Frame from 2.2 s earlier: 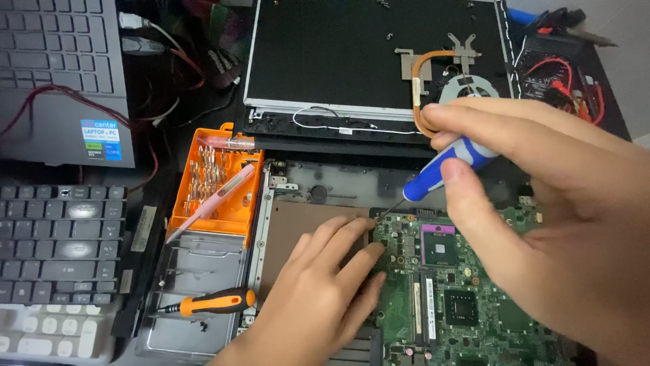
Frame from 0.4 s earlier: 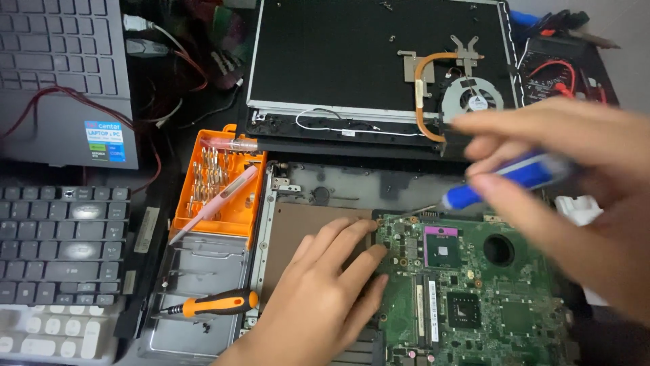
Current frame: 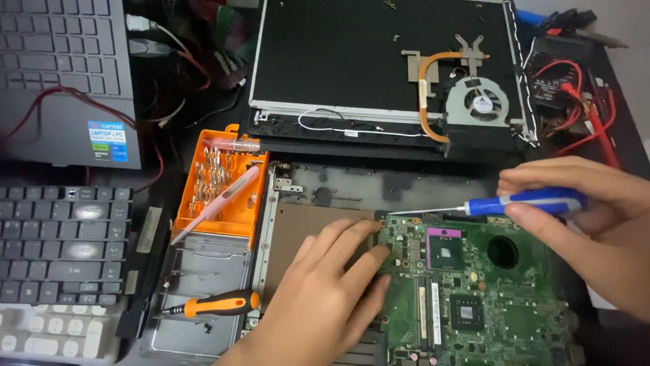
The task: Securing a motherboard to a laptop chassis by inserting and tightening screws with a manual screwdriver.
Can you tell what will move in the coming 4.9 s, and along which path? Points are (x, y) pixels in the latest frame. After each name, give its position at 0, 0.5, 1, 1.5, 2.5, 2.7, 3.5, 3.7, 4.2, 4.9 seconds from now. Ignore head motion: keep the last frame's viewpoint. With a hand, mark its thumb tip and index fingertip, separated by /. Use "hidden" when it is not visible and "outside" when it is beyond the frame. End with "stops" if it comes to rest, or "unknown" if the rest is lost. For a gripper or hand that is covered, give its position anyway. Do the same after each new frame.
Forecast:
blue and grey screwdriver: (498, 205) (486, 226) stops
left hand: (384, 277)/(384, 257) (390, 276)/(371, 239) (387, 287)/(359, 210) (386, 287)/(355, 201) (400, 290)/(368, 236) (402, 292)/(370, 236) (370, 258)/(370, 255) (354, 247)/(358, 243) (357, 247)/(365, 240) (362, 252)/(367, 252)
right hand: (510, 209)/(500, 177) (494, 246)/(478, 215) (371, 286)/(366, 277) (353, 276)/(358, 285) (391, 224)/(381, 225) (392, 222)/(386, 225) (394, 209)/(387, 211) (373, 242)/(367, 239) (374, 241)/(357, 217) (397, 205)/(393, 204)

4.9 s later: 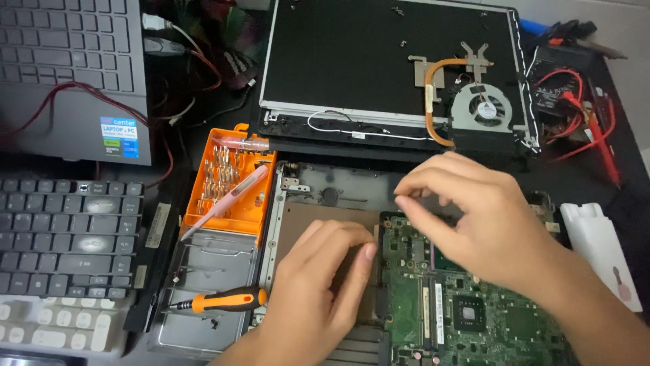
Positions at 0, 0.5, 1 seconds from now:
right hand: (401, 206)/(397, 205) (426, 197)/(413, 187) (457, 231)/(460, 241)

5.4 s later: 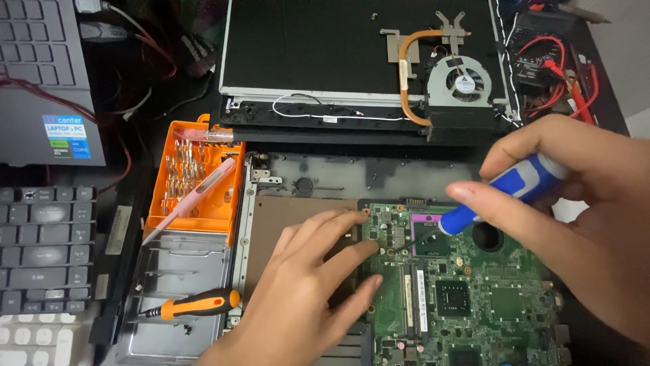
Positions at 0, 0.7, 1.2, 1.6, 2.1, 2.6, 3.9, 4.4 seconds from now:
blue and grey screwdriver: (477, 208) (473, 205) (470, 221) (467, 232) (464, 246) (455, 234) (454, 238) (460, 232)

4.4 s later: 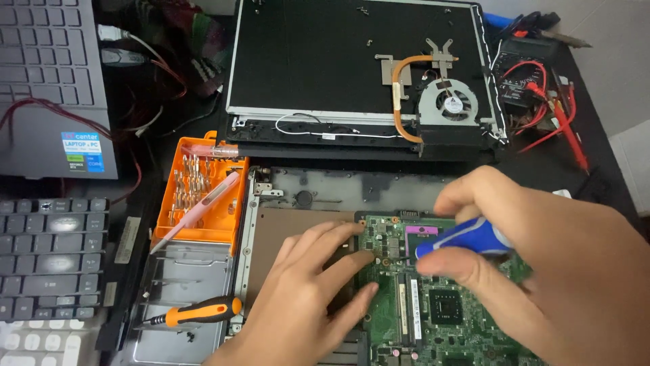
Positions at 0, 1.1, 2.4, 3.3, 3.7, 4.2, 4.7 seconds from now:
blue and grey screwdriver: (451, 240) (452, 247) (462, 244) (466, 245) (457, 249) (458, 250) (451, 253)
right hand: (428, 249)/(446, 218) (442, 240)/(443, 216) (442, 260)/(434, 224) (439, 253)/(458, 234) (443, 267)/(439, 211) (440, 267)/(412, 210) (445, 269)/(424, 223)

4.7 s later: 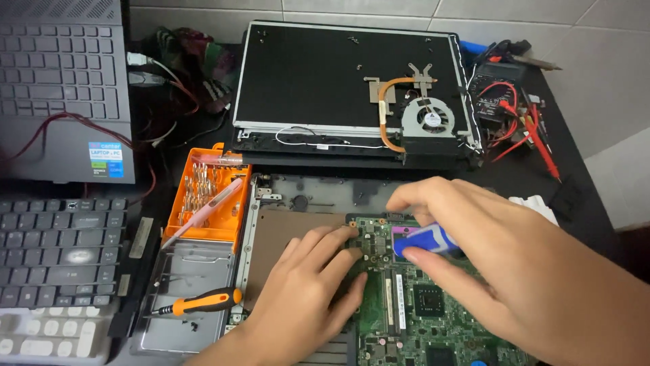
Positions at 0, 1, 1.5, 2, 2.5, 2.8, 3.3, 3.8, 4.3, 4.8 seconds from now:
blue and grey screwdriver: (418, 242) (422, 239) (422, 231) (418, 229) (421, 225) (421, 243) (422, 239) (422, 236) (421, 236) (425, 231)
right hand: (414, 256)/(397, 218) (404, 249)/(413, 225) (400, 241)/(422, 223) (394, 240)/(424, 226) (391, 250)/(421, 221) (421, 247)/(399, 214) (416, 245)/(402, 206) (403, 245)/(405, 221) (406, 237)/(405, 209) (393, 253)/(398, 209)

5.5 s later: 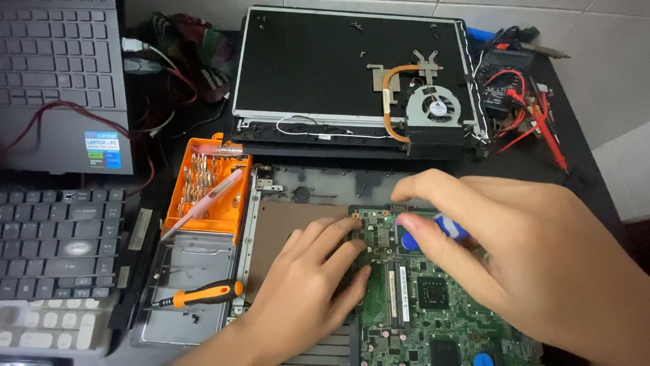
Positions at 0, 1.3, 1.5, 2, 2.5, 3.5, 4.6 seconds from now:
blue and grey screwdriver: (431, 233) (425, 225) (427, 216) (426, 235) (427, 226) (422, 243) (436, 222)
right hand: (411, 231)/(403, 203) (410, 237)/(396, 187) (403, 236)/(407, 184) (421, 249)/(383, 208) (402, 242)/(385, 213) (408, 253)/(378, 223) (410, 233)/(401, 190)

